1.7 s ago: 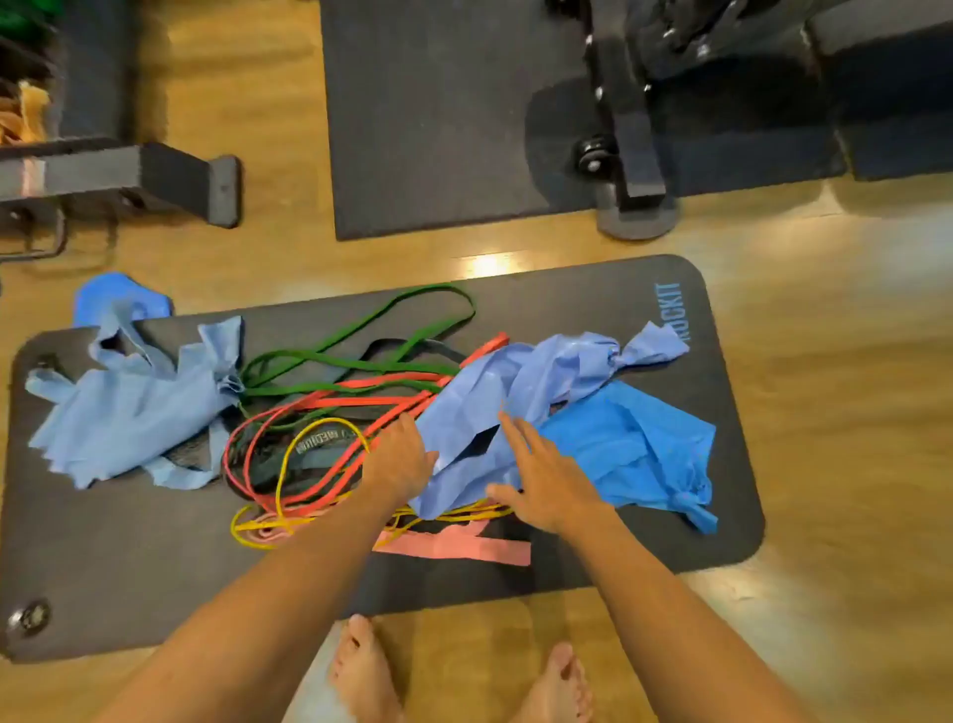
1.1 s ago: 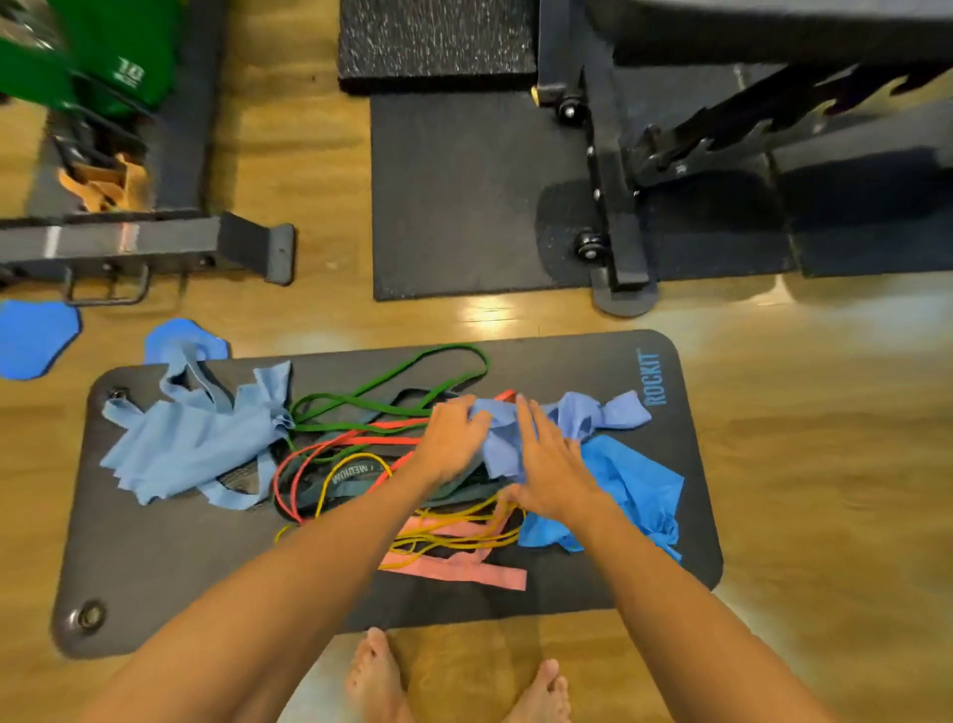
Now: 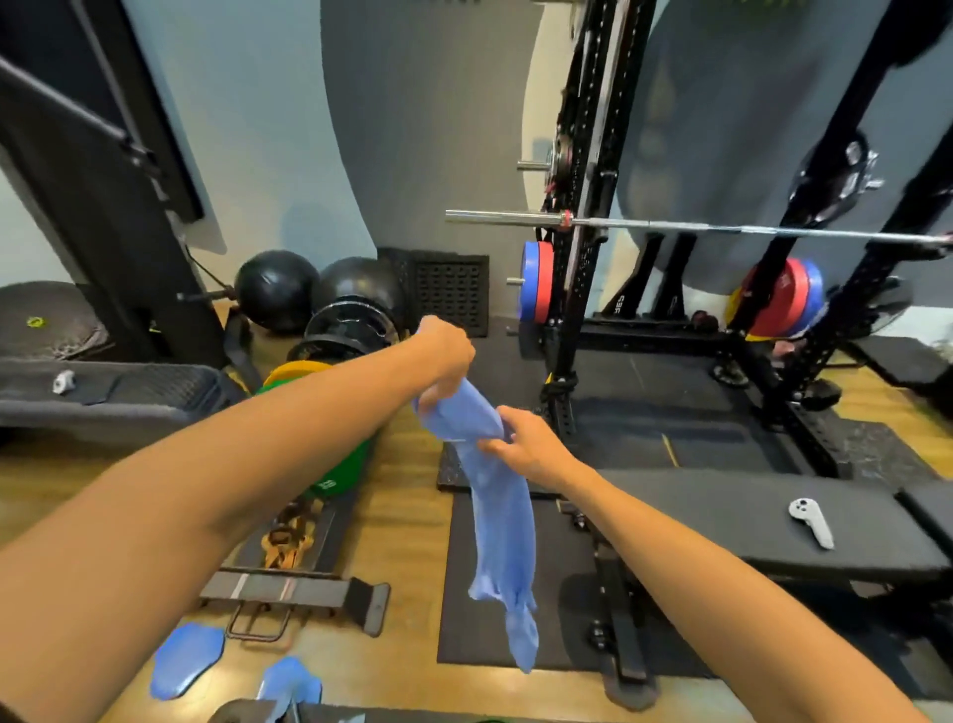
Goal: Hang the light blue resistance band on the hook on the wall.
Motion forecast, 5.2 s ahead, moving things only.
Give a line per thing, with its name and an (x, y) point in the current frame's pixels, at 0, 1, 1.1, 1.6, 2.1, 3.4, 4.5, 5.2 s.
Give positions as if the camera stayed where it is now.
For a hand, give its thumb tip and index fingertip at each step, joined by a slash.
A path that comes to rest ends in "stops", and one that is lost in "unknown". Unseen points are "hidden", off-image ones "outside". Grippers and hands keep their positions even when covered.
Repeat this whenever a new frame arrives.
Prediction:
light periwinkle-blue resistance band: (499, 510) (409, 236) (407, 229) (381, 156) (421, 132) (438, 57) outside outside
left hand: (426, 405)/(444, 368) (425, 149)/(398, 149) (415, 140)/(392, 142) (371, 86)/(370, 92) (418, 74)/(424, 92) (436, 15)/(432, 19) outside outside
right hand: (480, 442)/(500, 441) (395, 202)/(388, 206) (388, 202)/(384, 191) (375, 158)/(375, 163) (402, 105)/(401, 103) (431, 41)/(434, 43) outside outside

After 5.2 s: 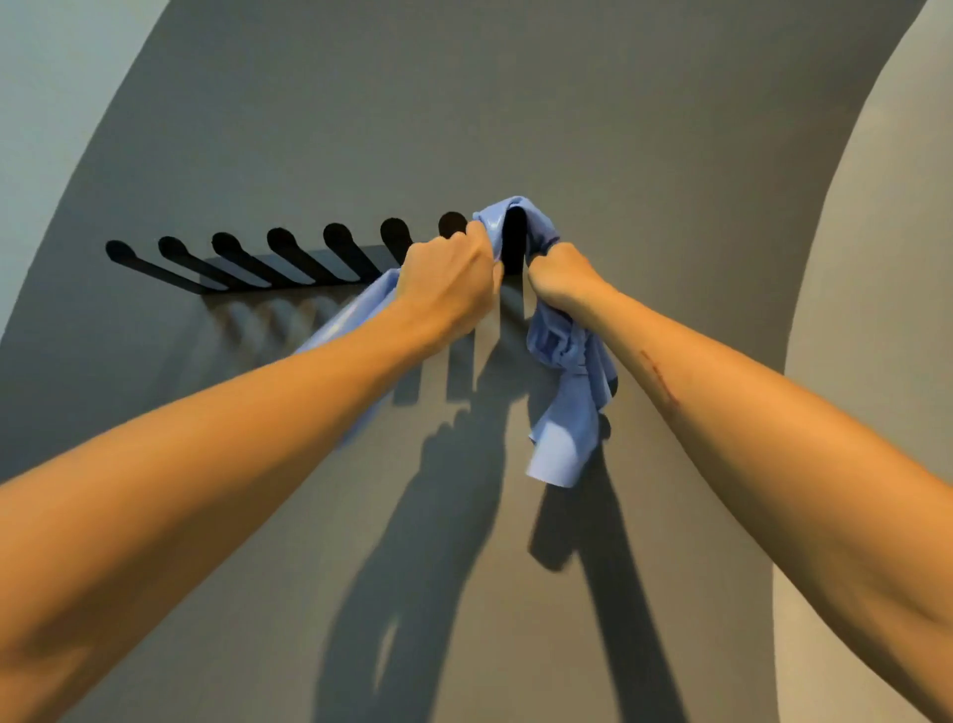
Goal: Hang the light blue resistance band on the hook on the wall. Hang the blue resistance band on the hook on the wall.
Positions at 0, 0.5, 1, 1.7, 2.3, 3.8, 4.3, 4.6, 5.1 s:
light periwinkle-blue resistance band: (554, 335) (482, 354) (484, 389) hidden hidden hidden hidden hidden hidden
left hand: (486, 249)/(468, 244) (474, 238)/(470, 263) (417, 394)/(419, 378) unknown
right hand: (543, 266)/(536, 273) (556, 266)/(550, 278) (495, 358)/(548, 304) unknown

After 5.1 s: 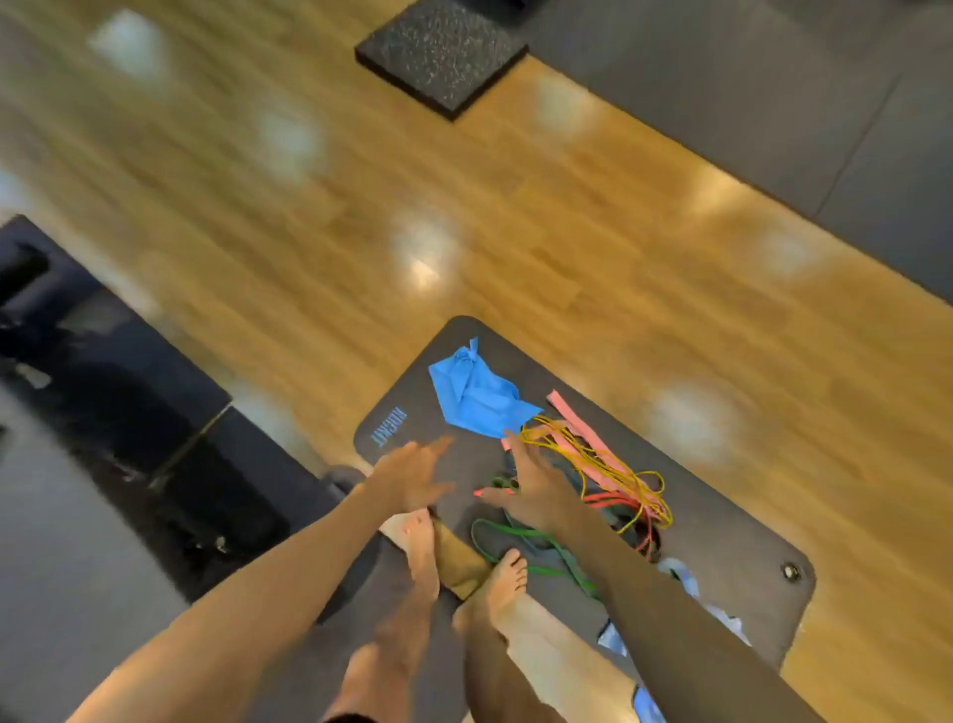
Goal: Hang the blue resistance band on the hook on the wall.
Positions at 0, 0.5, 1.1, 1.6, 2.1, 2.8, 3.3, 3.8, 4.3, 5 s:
bright blue resistance band: (476, 394) (476, 394) (494, 387) (627, 328) outside outside hidden hidden hidden hidden
left hand: (454, 484)/(450, 434) (470, 418)/(463, 406) (483, 400)/(483, 398) (611, 232)/(601, 246) outside unknown
right hand: (482, 489)/(509, 426) (484, 437)/(493, 410) (520, 407)/(520, 401) (693, 299)/(702, 306) outside unknown

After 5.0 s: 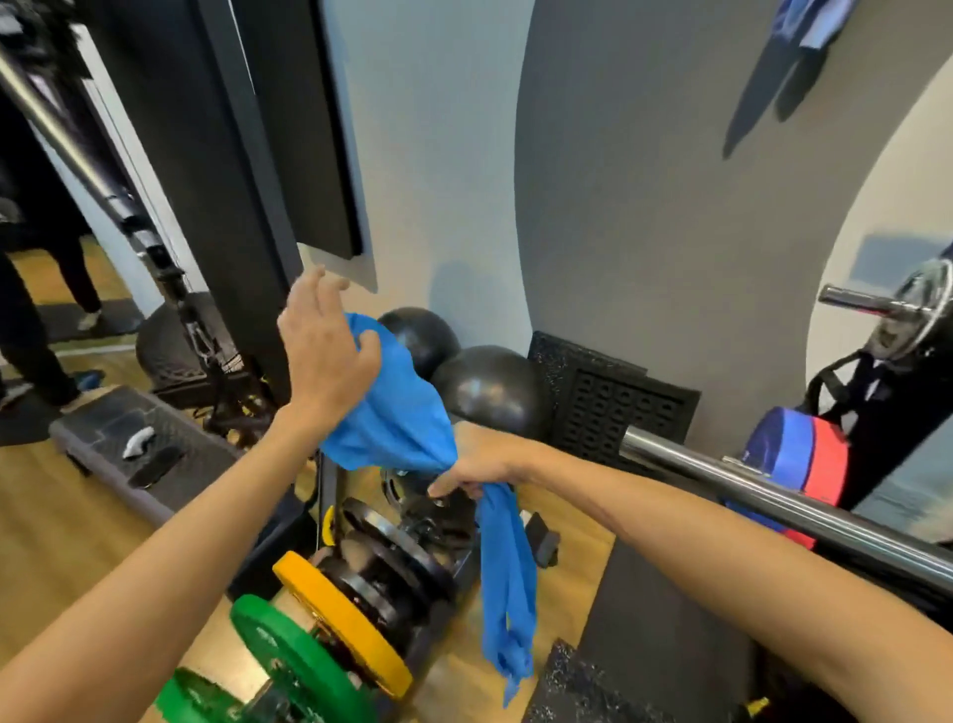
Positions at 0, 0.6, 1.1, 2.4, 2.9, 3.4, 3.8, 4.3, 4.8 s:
bright blue resistance band: (432, 447) (521, 337) (534, 254) outside outside outside outside outside outside
left hand: (361, 332)/(347, 292) (524, 270)/(488, 287) (527, 225)/(495, 223) outside/(707, 13) outside outside outside outside (575, 107)/(567, 89)
right hand: (434, 494)/(453, 472) (494, 321)/(497, 315) (529, 264)/(541, 265) outside outside outside outside outside (569, 110)/(568, 82)

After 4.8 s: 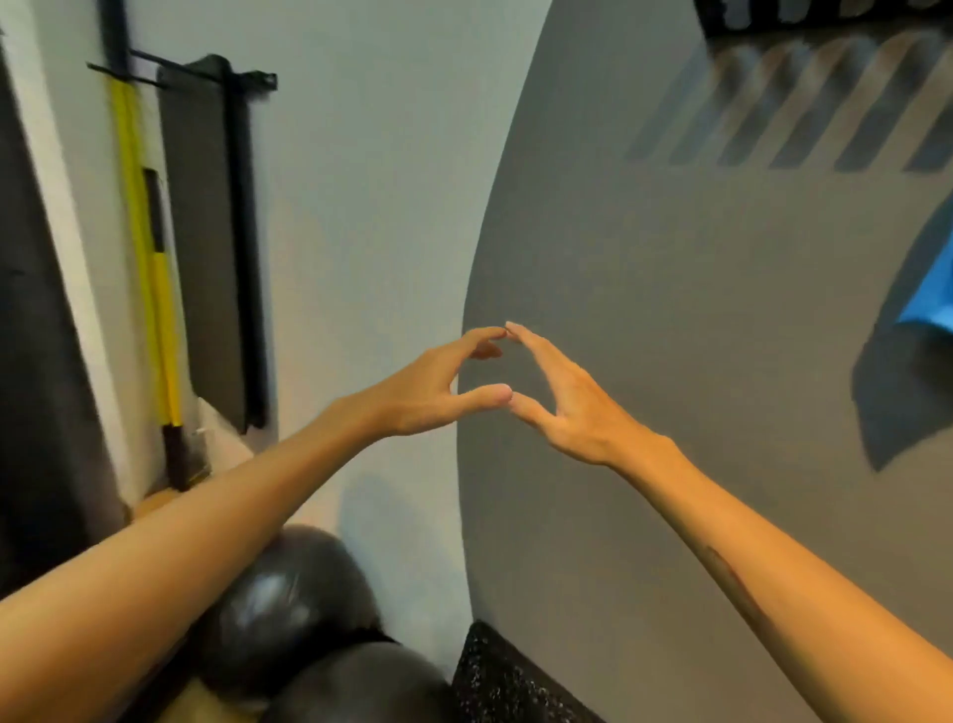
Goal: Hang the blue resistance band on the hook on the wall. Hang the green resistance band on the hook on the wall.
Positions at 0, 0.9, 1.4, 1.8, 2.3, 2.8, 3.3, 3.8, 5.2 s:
right hand: (503, 391)/(510, 321) outside unknown

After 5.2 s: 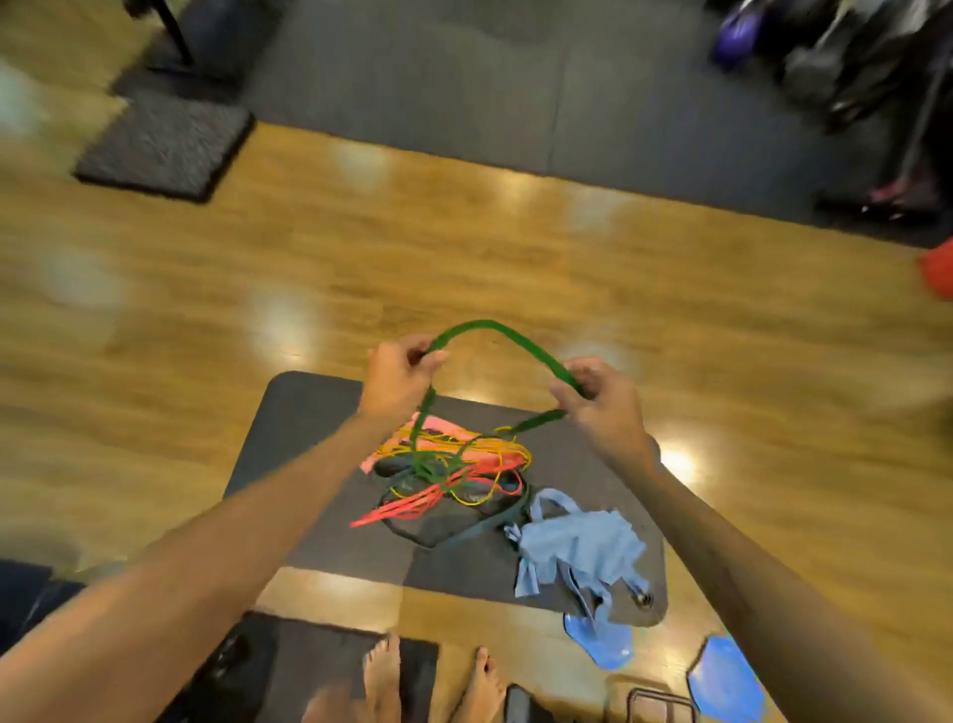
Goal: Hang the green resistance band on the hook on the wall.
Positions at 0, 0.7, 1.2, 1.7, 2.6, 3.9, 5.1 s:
green loop resistance band: (484, 350) (804, 356) outside hidden hidden hidden hidden
left hand: (446, 356)/(447, 351) outside unknown
right hand: (548, 389)/(555, 385) (742, 434)/(760, 456) outside unknown

